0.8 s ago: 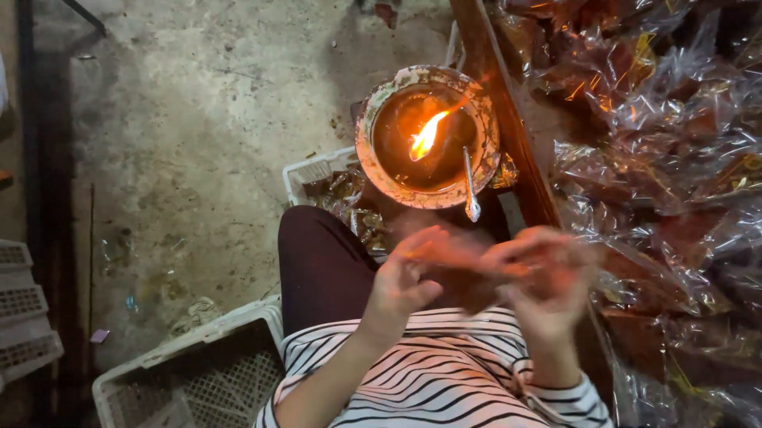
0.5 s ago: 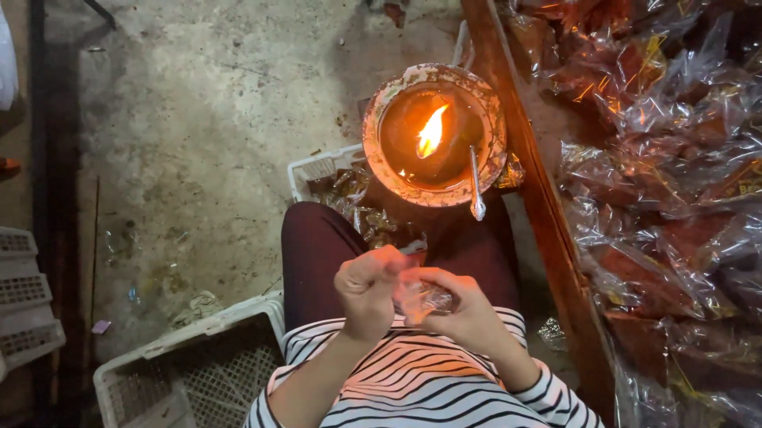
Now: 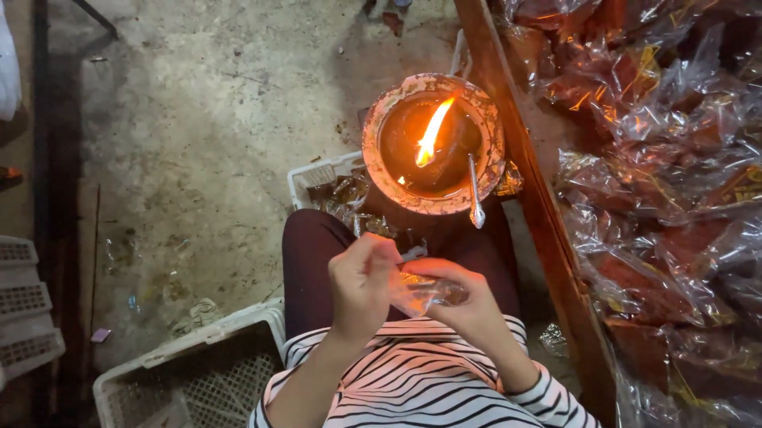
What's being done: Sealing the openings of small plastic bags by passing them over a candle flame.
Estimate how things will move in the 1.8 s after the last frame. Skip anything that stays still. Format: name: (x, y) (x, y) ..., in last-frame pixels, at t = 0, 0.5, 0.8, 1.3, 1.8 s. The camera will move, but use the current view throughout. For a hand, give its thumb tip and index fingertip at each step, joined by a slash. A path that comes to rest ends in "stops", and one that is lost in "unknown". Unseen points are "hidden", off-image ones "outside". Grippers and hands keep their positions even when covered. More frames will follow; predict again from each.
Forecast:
small clear plastic bag with brown contents: (423, 291) (418, 264) (416, 306) (400, 294) (405, 265)
left hand: (391, 243)/(402, 273) (347, 296)/(361, 250) (419, 316)/(407, 303) (355, 244)/(354, 284) (390, 261)/(364, 207)
right hand: (407, 308)/(412, 273) (441, 284)/(452, 300) (438, 304)/(427, 314) (409, 329)/(407, 288) (456, 277)/(458, 263)

